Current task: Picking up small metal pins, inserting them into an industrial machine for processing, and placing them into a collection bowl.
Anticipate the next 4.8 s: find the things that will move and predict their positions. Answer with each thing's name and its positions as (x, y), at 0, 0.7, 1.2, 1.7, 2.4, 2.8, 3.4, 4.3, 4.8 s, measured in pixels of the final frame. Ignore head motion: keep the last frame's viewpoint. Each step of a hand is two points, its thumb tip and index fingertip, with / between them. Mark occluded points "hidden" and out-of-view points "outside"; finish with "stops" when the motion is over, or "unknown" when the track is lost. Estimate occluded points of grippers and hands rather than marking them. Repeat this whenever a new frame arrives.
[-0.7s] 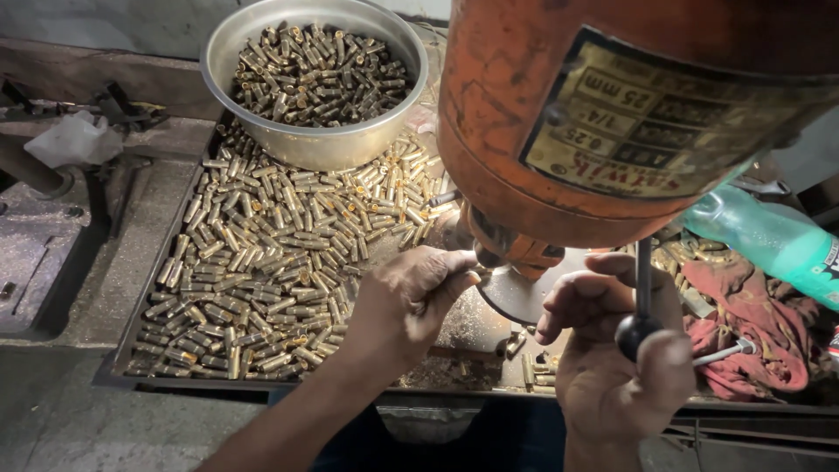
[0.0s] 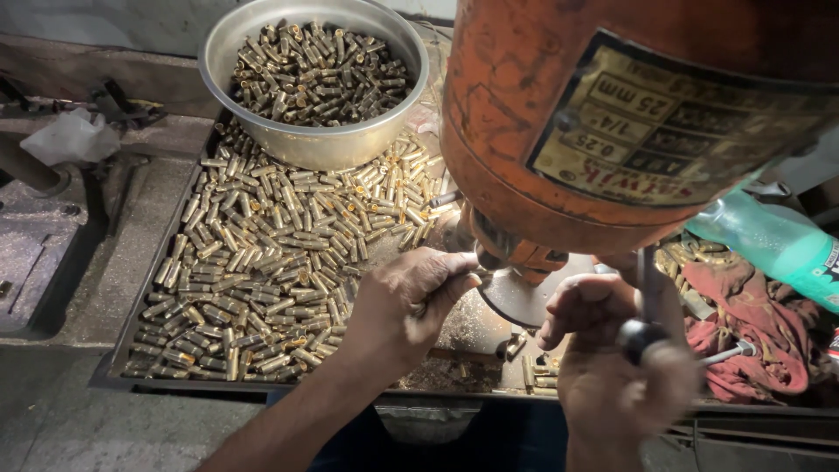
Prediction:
drill press lever with black ball knob: (642, 341) (657, 351) (691, 350) (687, 346) (663, 344) (623, 326) (667, 343) stops
small brass pin: (478, 274) (305, 48) hidden hidden hidden hidden hidden hidden hidden
small brass pin: hidden hidden hidden hidden hidden hidden hidden (378, 254) (468, 263)
left hand: (475, 284)/(471, 263) (343, 52)/(339, 49) (372, 204)/(382, 197) (390, 195)/(392, 189) (476, 280)/(473, 259) (476, 283)/(473, 263) (476, 280)/(479, 258) (368, 264)/(363, 262) (458, 275)/(456, 256)
right hand: (690, 338)/(611, 263) (739, 369)/(606, 268) (778, 384)/(629, 258) (783, 391)/(625, 261) (757, 390)/(616, 258) (655, 317)/(620, 265) (749, 388)/(616, 257) (753, 387)/(619, 256) (746, 389)/(616, 257)

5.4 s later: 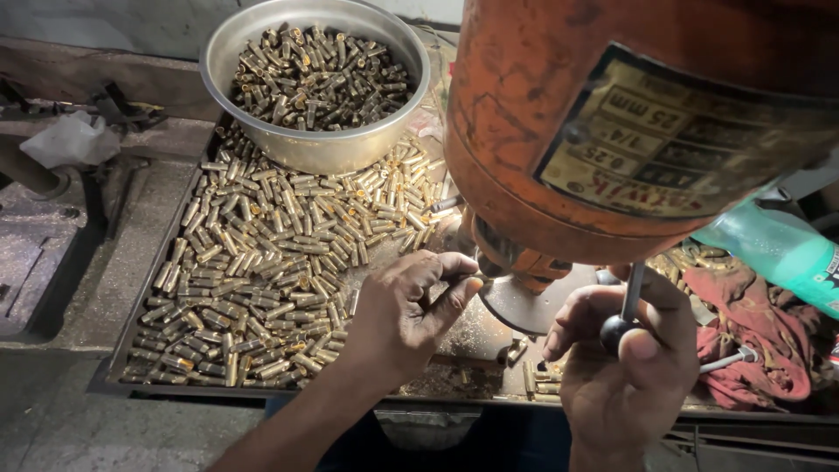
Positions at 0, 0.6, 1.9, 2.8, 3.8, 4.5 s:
drill press lever with black ball knob: (623, 336) (663, 355) (660, 353) (611, 320) (665, 358) (662, 354)
left hand: (476, 287)/(470, 273) (475, 287)/(471, 270) (464, 287)/(463, 265) (471, 288)/(470, 267) (352, 308)/(353, 286) (356, 306)/(346, 292)
right hand: (647, 337)/(626, 282) (732, 394)/(621, 269) (733, 392)/(620, 264) (624, 326)/(625, 276) (725, 404)/(582, 310) (726, 398)/(595, 294)

